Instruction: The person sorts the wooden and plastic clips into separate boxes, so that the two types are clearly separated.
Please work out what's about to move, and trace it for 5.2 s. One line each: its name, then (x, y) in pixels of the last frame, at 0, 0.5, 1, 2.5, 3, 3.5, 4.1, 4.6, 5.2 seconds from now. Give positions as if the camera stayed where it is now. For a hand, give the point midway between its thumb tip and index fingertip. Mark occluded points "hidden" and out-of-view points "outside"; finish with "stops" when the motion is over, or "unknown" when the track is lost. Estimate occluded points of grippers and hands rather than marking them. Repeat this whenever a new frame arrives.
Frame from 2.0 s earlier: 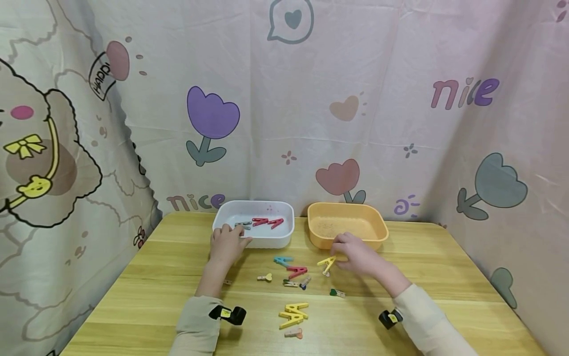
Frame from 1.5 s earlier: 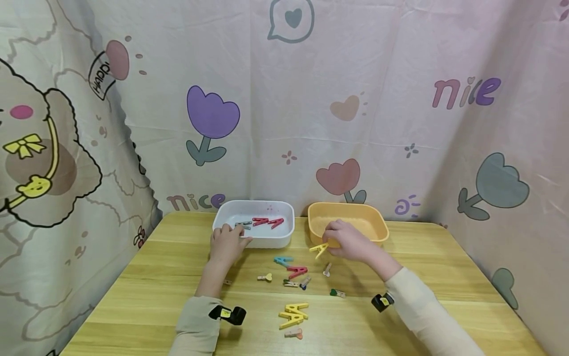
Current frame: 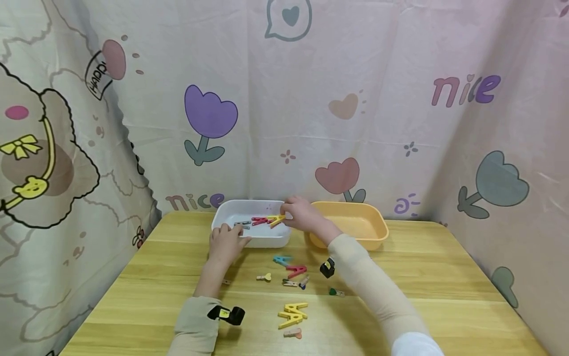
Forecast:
yellow plastic clothespin: (276, 221) (265, 220) (260, 222) (262, 229) stops
right hand: (276, 220) (266, 223) (261, 224) (268, 215) (276, 219) (286, 228) (299, 254) (299, 272) (296, 270)

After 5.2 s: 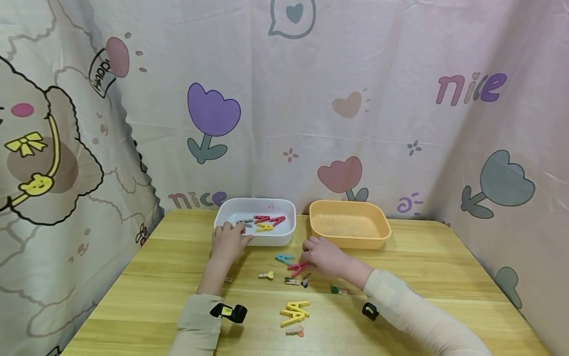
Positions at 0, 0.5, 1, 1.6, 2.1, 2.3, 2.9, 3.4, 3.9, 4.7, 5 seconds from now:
red plastic clothespin: (298, 268) (297, 247) (290, 226) (281, 217) (281, 220) (280, 220) (282, 227) stops
right hand: (298, 269) (299, 245) (290, 223) (282, 214) (280, 216) (279, 217) (278, 211) (284, 210) (292, 212) (289, 229) (291, 237)

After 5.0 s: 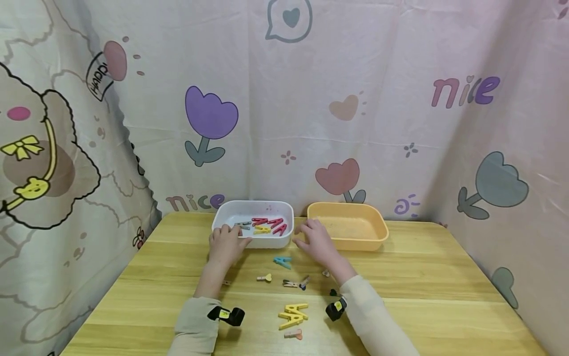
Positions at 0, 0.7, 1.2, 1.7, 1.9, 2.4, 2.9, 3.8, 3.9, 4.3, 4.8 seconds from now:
blue plastic clothespin: (282, 261) (282, 261) (282, 262) (283, 261) (283, 261) (282, 245) (280, 237) (267, 219) (264, 218) (256, 214) (244, 210)
right hand: (289, 239) (285, 259) (285, 262) (287, 261) (289, 259) (288, 246) (285, 236) (270, 220) (267, 218) (258, 213) (245, 207)

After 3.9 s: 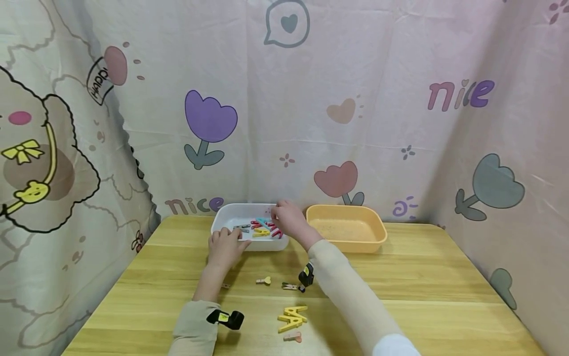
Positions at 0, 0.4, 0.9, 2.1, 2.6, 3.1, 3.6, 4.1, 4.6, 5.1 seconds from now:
blue plastic clothespin: (263, 221) (255, 216) (244, 212) (236, 207) (239, 222) stops
right hand: (266, 221) (257, 216) (244, 210) (237, 204) (235, 206) (238, 207) (248, 209) (257, 212) (273, 217) (294, 230)

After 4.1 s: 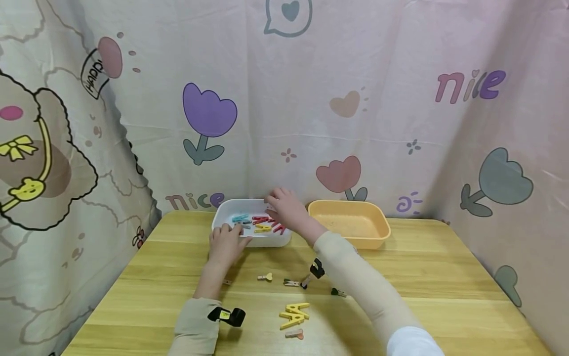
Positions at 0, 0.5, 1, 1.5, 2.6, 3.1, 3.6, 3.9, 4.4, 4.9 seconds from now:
yellow plastic clothespin: (297, 309) (297, 309) (297, 309) (297, 309) (297, 309) (297, 309) (299, 304) (299, 293) (299, 274) (294, 244)
right hand: (258, 208) (275, 214) (296, 228) (300, 259) (298, 309) (298, 310) (298, 304) (300, 294) (300, 273) (296, 243)

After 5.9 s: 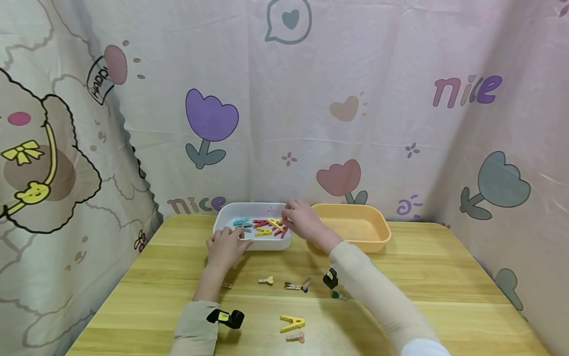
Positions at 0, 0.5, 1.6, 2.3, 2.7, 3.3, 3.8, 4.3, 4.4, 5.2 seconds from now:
yellow plastic clothespin: (276, 223) (262, 222) (249, 220) (252, 227) stops
right hand: (277, 223) (261, 223) (248, 220) (251, 219) (256, 221) (268, 232) (279, 247) (290, 261) (291, 264) (298, 293)

